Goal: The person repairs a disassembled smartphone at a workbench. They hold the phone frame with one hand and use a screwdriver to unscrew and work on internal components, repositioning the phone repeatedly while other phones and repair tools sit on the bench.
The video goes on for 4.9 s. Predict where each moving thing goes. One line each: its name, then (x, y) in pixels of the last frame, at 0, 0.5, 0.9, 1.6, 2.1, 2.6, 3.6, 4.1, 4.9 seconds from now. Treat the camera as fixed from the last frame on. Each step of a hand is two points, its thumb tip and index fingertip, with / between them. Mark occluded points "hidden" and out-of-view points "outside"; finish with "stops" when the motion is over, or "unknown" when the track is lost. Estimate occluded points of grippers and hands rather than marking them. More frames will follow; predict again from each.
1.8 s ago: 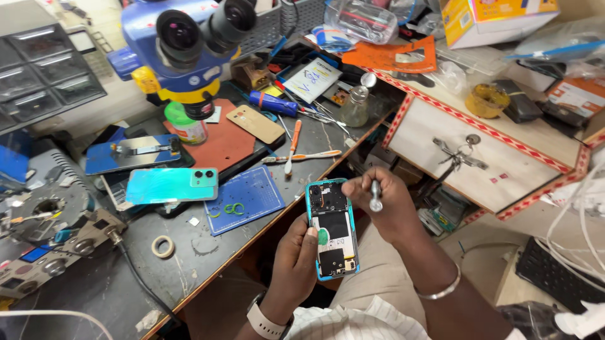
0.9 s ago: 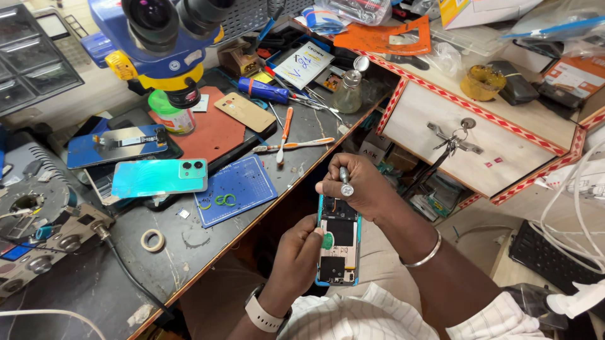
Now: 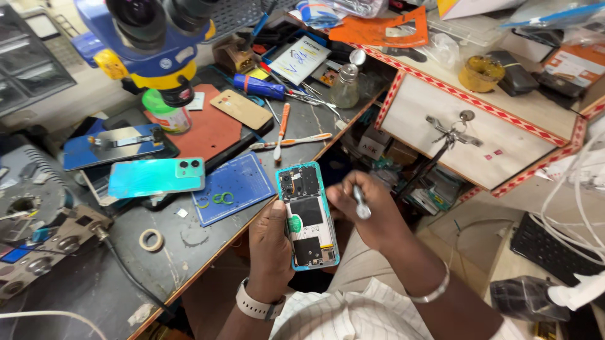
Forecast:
disassembled teal smartphone: (307, 216) (296, 211) (291, 206) (275, 204) (276, 205) (282, 202) (280, 209) (289, 221) (326, 239)
silver precision screwdriver: (360, 201) (355, 254) (351, 254) (355, 261) (340, 271) (337, 253) (376, 246) (367, 255) (391, 216)
left hand: (279, 203)/(302, 202) (267, 200)/(289, 198) (259, 200)/(282, 195) (230, 193)/(284, 169) (239, 198)/(273, 184) (263, 195)/(277, 189) (255, 197)/(278, 181) (273, 210)/(293, 204) (331, 236)/(337, 230)
right hand: (336, 196)/(349, 197) (321, 251)/(347, 245) (321, 249)/(342, 247) (314, 261)/(346, 249) (310, 241)/(333, 250) (310, 223)/(334, 235) (344, 232)/(358, 231) (332, 252)/(350, 241) (350, 209)/(372, 202)

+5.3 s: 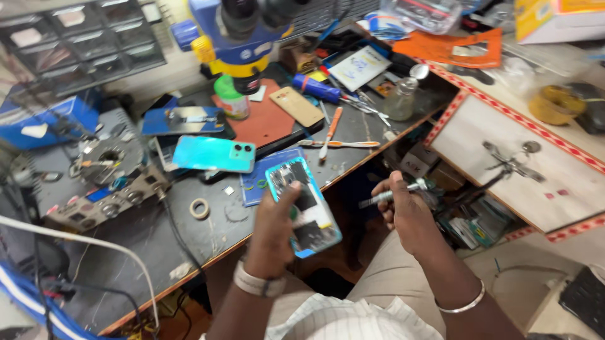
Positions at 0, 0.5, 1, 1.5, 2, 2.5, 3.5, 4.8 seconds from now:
disassembled teal smartphone: (303, 207) (254, 205) (253, 205) (253, 203) (252, 202) (253, 201) (253, 201) (242, 191)
silver precision screwdriver: (386, 196) (332, 160) (305, 166) (303, 164) (303, 161) (303, 159) (304, 158) (307, 178)
left hand: (299, 187)/(300, 181) (250, 195)/(252, 174) (249, 202)/(246, 180) (249, 201)/(251, 184) (251, 197)/(252, 183) (251, 195)/(251, 181) (250, 194)/(251, 182) (242, 195)/(234, 174)
right hand: (394, 175)/(378, 195) (327, 168)/(338, 144) (302, 175)/(309, 158) (299, 171)/(306, 155) (300, 167)/(308, 151) (298, 167)/(306, 152) (300, 165)/(310, 150) (305, 186)/(313, 169)

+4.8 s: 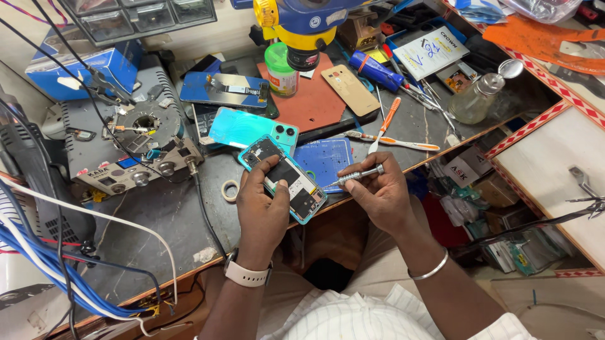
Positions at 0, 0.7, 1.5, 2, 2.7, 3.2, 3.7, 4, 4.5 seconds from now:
disassembled teal smartphone: (283, 179) (283, 180) (284, 178) (283, 177) (283, 176) (273, 174) (253, 157) (244, 157) (244, 158)
silver precision screwdriver: (355, 176) (352, 179) (341, 177) (341, 177) (339, 175) (363, 154) (355, 183) (341, 145) (336, 152)
left hand: (283, 183)/(277, 160) (283, 182)/(277, 158) (284, 181)/(277, 156) (283, 179)/(276, 154) (282, 179)/(274, 154) (276, 177)/(265, 152) (291, 186)/(273, 153) (278, 184)/(260, 146) (275, 188)/(261, 149)
right hand: (351, 184)/(363, 166) (344, 185)/(358, 170) (333, 186)/(339, 163) (327, 186)/(338, 160) (326, 184)/(337, 159) (347, 168)/(348, 149) (348, 165)/(340, 178) (344, 144)/(351, 129) (331, 157)/(341, 144)

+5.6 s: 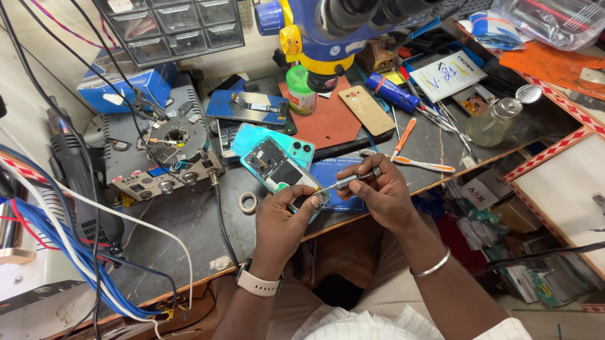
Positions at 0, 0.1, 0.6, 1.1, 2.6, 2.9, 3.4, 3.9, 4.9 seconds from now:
disassembled teal smartphone: (284, 177) (283, 176) (281, 176) (281, 179) (280, 173) (276, 174) (275, 172) (272, 173) (264, 172)
silver precision screwdriver: (348, 180) (348, 180) (346, 182) (347, 181) (344, 184) (341, 184) (342, 180) (341, 178) (350, 163)
left hand: (317, 200)/(312, 191) (316, 200)/(311, 193) (313, 199)/(309, 193) (314, 197)/(309, 193) (309, 202)/(303, 175) (305, 202)/(299, 174) (304, 199)/(296, 171) (303, 197)/(294, 168) (297, 194)/(286, 167)
right hand: (356, 184)/(361, 172) (355, 184)/(361, 173) (351, 186)/(358, 175) (353, 184)/(359, 174) (334, 191)/(348, 172) (334, 189)/(342, 167) (331, 186)/(340, 163) (326, 185)/(339, 158) (344, 169)/(355, 149)

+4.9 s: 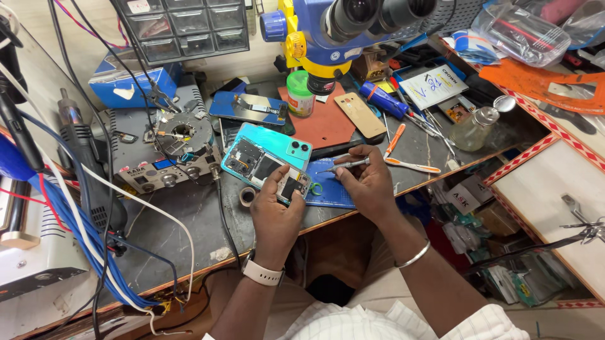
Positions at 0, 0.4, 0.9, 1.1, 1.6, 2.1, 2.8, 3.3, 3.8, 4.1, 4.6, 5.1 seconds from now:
disassembled teal smartphone: (267, 171) (269, 171) (270, 170) (270, 170) (270, 169) (268, 169) (266, 170) (262, 169) (260, 166) (250, 169) (254, 168) (255, 168)
silver precision screwdriver: (346, 165) (342, 176) (340, 178) (340, 178) (331, 182) (328, 177) (322, 175) (319, 173) (318, 171) (338, 160) (339, 160) (330, 162)
left hand: (297, 192)/(287, 167) (298, 192)/(290, 168) (299, 193)/(291, 168) (299, 194)/(290, 169) (299, 194)/(292, 168) (296, 193)/(287, 166) (293, 194)/(284, 164) (291, 193)/(281, 161) (289, 191)/(279, 160) (281, 190)/(272, 162) (284, 192)/(276, 164) (284, 193)/(277, 165)
right hand: (340, 170)/(351, 152) (340, 183)/(349, 164) (337, 185)/(345, 166) (336, 185)/(346, 166) (322, 191)/(333, 169) (319, 186)/(327, 159) (312, 180)/(321, 155) (310, 185)/(316, 158) (315, 183)/(320, 156) (329, 164)/(338, 144) (329, 164)/(339, 145) (322, 167)/(333, 148)

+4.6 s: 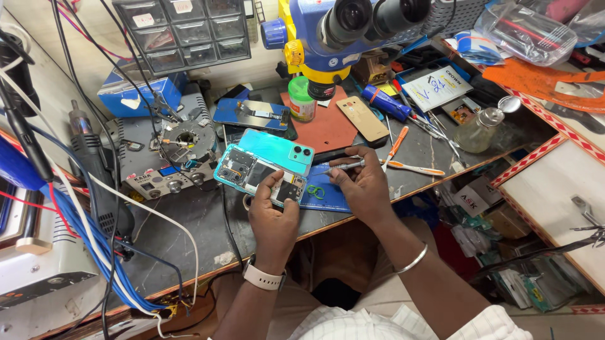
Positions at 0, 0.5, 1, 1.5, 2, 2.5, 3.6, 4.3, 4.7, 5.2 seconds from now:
disassembled teal smartphone: (260, 177) (261, 177) (281, 177) (281, 176) (281, 176) (302, 183) stops
silver precision screwdriver: (344, 167) (336, 169) (347, 176) (345, 180) (343, 179) (339, 171) (322, 168) (320, 165) stops
left hand: (290, 200)/(282, 172) (291, 200)/(283, 173) (313, 197)/(306, 184) (316, 194)/(312, 190) (317, 196)/(310, 190) (316, 205)/(320, 200) stops
right hand: (334, 171)/(345, 152) (327, 174)/(339, 155) (348, 177)/(355, 159) (346, 180)/(351, 162) (344, 183)/(349, 164) (336, 179)/(347, 154) (312, 178)/(327, 153) (313, 173)/(322, 149) (312, 172)/(319, 145) (307, 172)/(316, 144)

